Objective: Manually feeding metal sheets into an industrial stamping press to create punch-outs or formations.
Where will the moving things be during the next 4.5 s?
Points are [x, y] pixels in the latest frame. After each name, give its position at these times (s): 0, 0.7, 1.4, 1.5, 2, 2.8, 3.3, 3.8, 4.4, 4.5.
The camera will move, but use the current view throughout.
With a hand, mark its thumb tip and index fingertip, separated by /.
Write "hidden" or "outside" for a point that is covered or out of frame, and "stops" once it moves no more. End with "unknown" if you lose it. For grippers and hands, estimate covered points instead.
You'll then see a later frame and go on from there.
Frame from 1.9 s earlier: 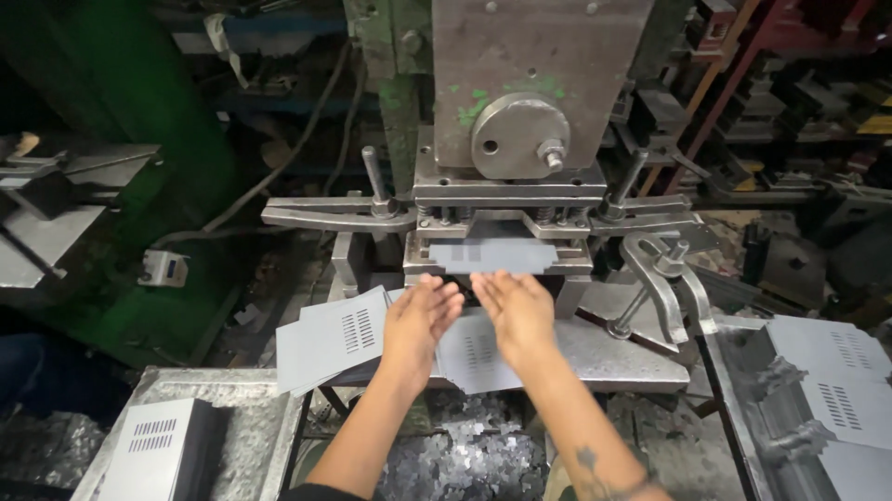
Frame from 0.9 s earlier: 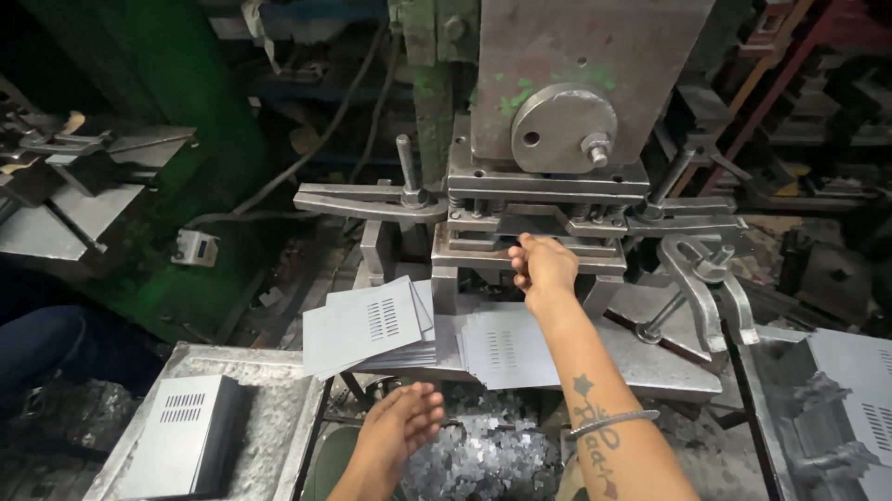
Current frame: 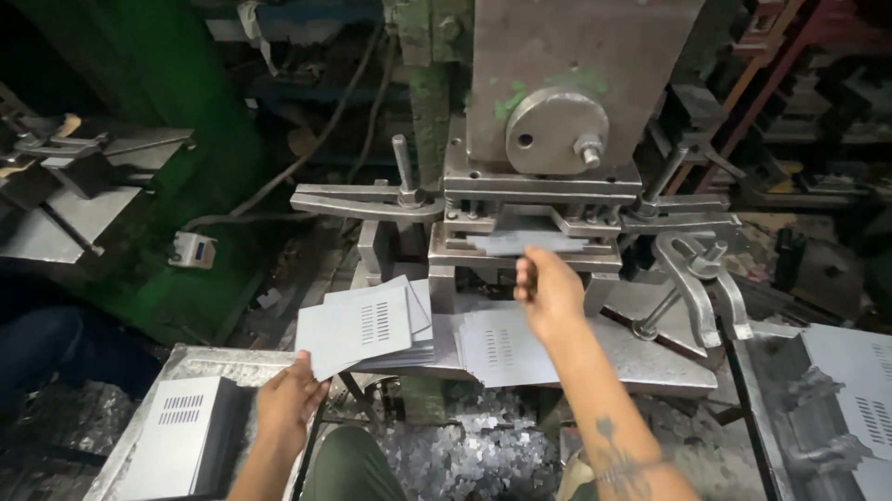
grey slotted metal sheet: [527, 242] [531, 349] [524, 345] stops
grey slotted metal sheet: [357, 330] [352, 330] [382, 303] [452, 297] [526, 245] [531, 229] [532, 227] [538, 275] [534, 311] [526, 287]
left hand: [299, 356]/[311, 368] [282, 351]/[299, 359] [314, 327]/[331, 328] [377, 320]/[394, 316] [454, 280]/[467, 283] [443, 327]/[458, 326] [433, 331]/[447, 329] [427, 319]/[444, 320] [452, 298]/[465, 306] [448, 285]/[465, 300]
right hand: [532, 250]/[526, 252] [538, 372]/[522, 390] [511, 389]/[493, 396] [502, 380]/[488, 366] [530, 251]/[521, 258] [535, 237]/[526, 240] [535, 236]/[526, 239] [567, 296]/[562, 307] [579, 354]/[568, 349] [550, 341]/[534, 323]

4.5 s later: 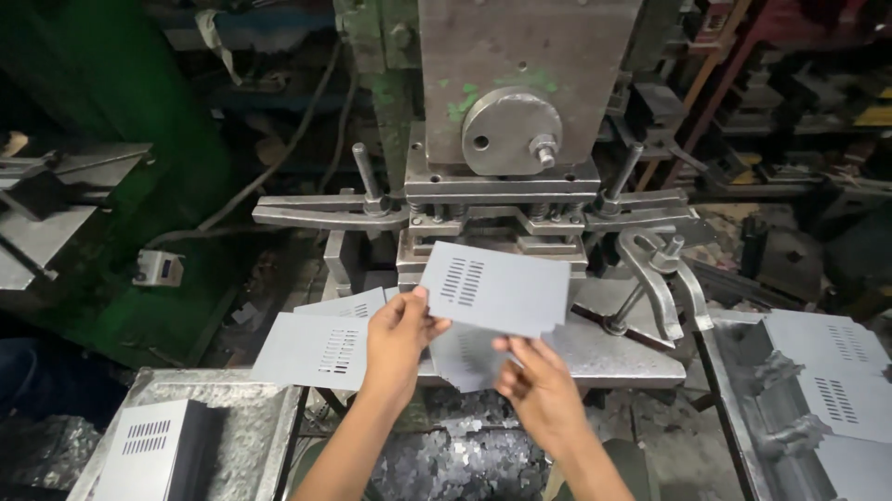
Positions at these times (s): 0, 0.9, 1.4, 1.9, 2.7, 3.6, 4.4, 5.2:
grey slotted metal sheet: [493, 289] [491, 227] [490, 230] [493, 230] [500, 293] [475, 349] stops
grey slotted metal sheet: [312, 349] [312, 349] [312, 349] [312, 349] [312, 349] [460, 290] [497, 226] [495, 225]
left hand: [417, 291]/[434, 305] [417, 350]/[442, 362] [429, 353]/[454, 365] [421, 358]/[447, 372] [298, 354]/[290, 341] [387, 312]/[389, 305] [400, 338]/[423, 341] [402, 353]/[423, 354]
right hand: [521, 341]/[505, 325] [485, 237]/[478, 241] [495, 240]/[490, 240] [495, 241]/[491, 241] [512, 336]/[511, 341] [479, 361]/[466, 345] [487, 239]/[479, 243] [496, 238]/[486, 241]

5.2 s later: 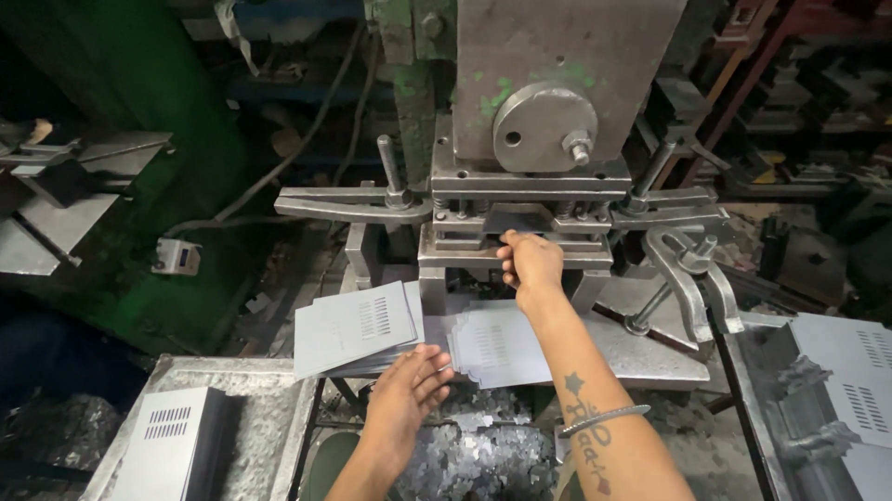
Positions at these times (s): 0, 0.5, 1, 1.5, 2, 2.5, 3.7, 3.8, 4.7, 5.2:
grey slotted metal sheet: [517, 223] [516, 225] [525, 357] [511, 270] [509, 252] [517, 221] [515, 224] [516, 223] [515, 345] [498, 349]
grey slotted metal sheet: [355, 328] [355, 328] [355, 328] [355, 328] [355, 328] [355, 328] [355, 328] [357, 329] [272, 350] [518, 278]
left hand: [418, 350]/[439, 350] [427, 319]/[450, 328] [461, 284]/[468, 289] [439, 268]/[447, 275] [435, 262]/[456, 268] [426, 320]/[441, 317] [312, 345]/[311, 333] [293, 353]/[271, 355] [193, 391]/[208, 392] [445, 299]/[457, 299]
right hand: [514, 235]/[504, 238] [516, 236]/[511, 235] [544, 312]/[534, 317] [516, 300]/[508, 302] [516, 277]/[505, 276] [509, 232]/[501, 235] [518, 236]/[512, 236] [518, 237]/[515, 234] [525, 379]/[512, 390] [511, 326]/[499, 319]

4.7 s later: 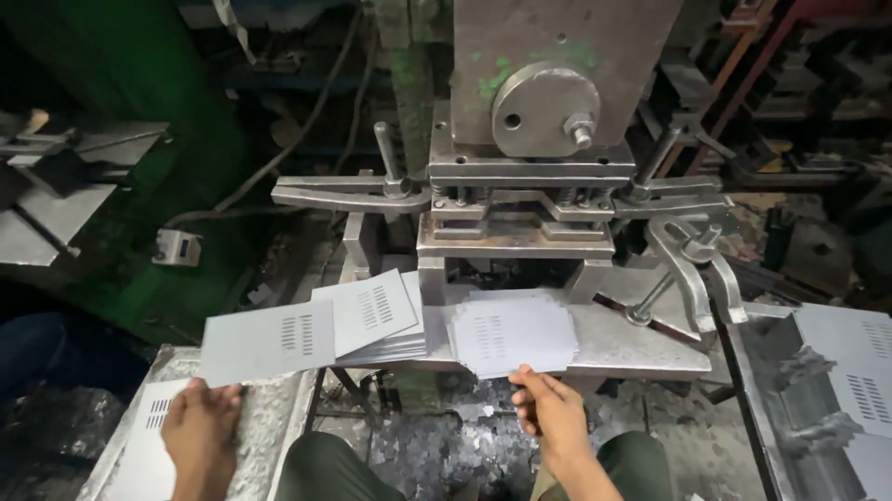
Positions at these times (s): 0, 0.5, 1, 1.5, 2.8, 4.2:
grey slotted metal sheet: [268, 342] [518, 266] [523, 213] [518, 212] [512, 390] [515, 213]
left hand: [191, 384]/[206, 384] [444, 289]/[456, 289] [411, 340]/[424, 335] [434, 348]/[451, 349] [428, 312]/[456, 319] [331, 345]/[346, 341]
right hand: [526, 369]/[512, 380] [511, 316]/[499, 309] [506, 227]/[499, 228] [514, 223]/[505, 225] [551, 357]/[562, 367] [514, 224]/[510, 224]

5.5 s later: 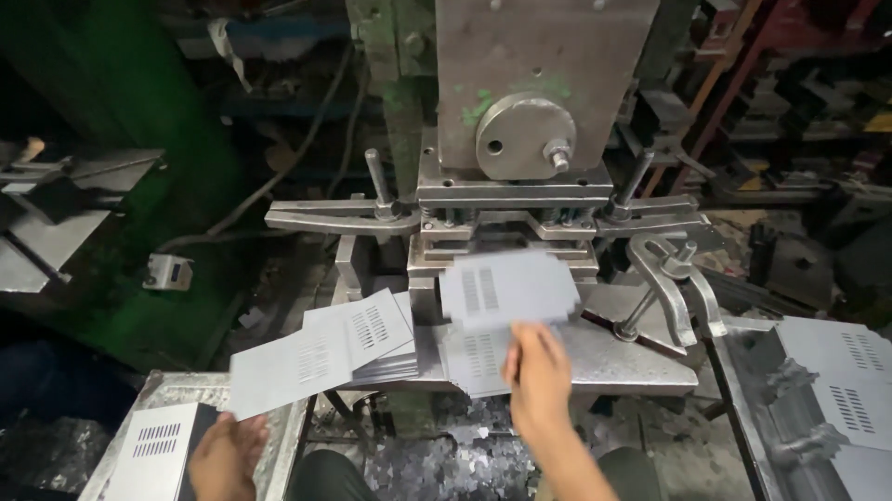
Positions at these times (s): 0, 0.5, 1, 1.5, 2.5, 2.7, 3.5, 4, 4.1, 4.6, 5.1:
grey slotted metal sheet: [510, 289] [489, 363] stops
grey slotted metal sheet: [290, 369] [462, 324] [508, 249] [506, 235] [507, 237] [507, 238] [504, 352] [501, 276] [497, 268] [505, 235] [503, 237]
grey slotted metal sheet: [365, 328] [365, 328] [365, 328] [365, 328] [365, 328] [365, 328] [365, 328] [365, 328] [365, 328] [365, 328] [349, 343]
left hand: [222, 422]/[231, 418] [381, 350]/[398, 346] [420, 334]/[444, 339] [420, 383]/[436, 385] [405, 415]/[418, 414] [402, 411]/[416, 410] [458, 294]/[459, 301] [450, 290]/[453, 295] [439, 290]/[447, 284] [324, 366]/[337, 356] [296, 384]/[301, 396]
right hand: [518, 329]/[516, 333] [492, 386]/[480, 382] [493, 260]/[488, 258] [504, 248]/[497, 248] [504, 250]/[494, 251] [502, 251]/[494, 252] [544, 324]/[540, 338] [504, 308]/[492, 312] [502, 290]/[489, 296] [495, 243]/[488, 247] [506, 245]/[499, 248]

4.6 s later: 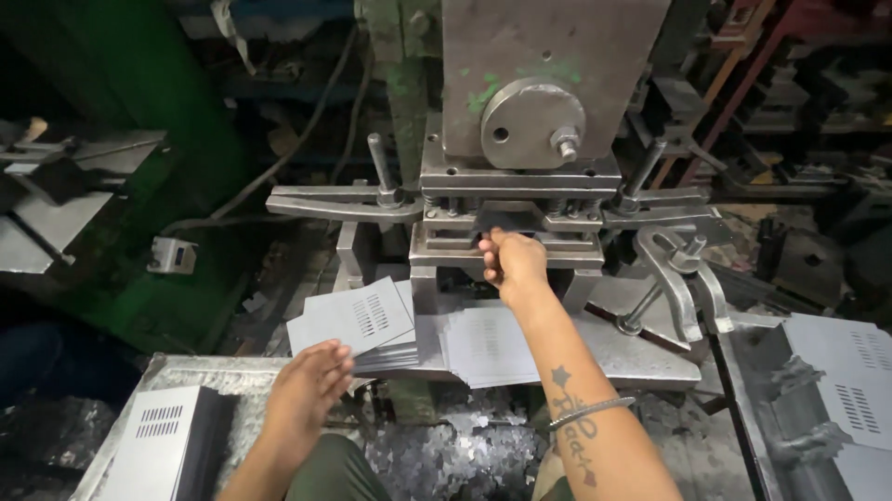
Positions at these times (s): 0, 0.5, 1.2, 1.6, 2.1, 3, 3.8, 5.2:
grey slotted metal sheet: [507, 223] [505, 225] [507, 228] [511, 296] [496, 346] stops
grey slotted metal sheet: [351, 320] [349, 329] [329, 343] [303, 312] [490, 275] [510, 222] [506, 220] [520, 367]
left hand: [325, 353]/[338, 343] [297, 371]/[302, 382] [259, 390]/[268, 391] [228, 352]/[235, 350] [416, 300]/[431, 301] [425, 301]/[438, 304] [425, 326]/[442, 325] [431, 309]/[441, 315]
right hand: [497, 231]/[490, 235] [508, 234]/[501, 236] [509, 239]/[505, 237] [516, 337]/[511, 343] [502, 353]/[492, 337] [498, 231]/[492, 235] [509, 231]/[500, 232] [538, 322]/[534, 336]

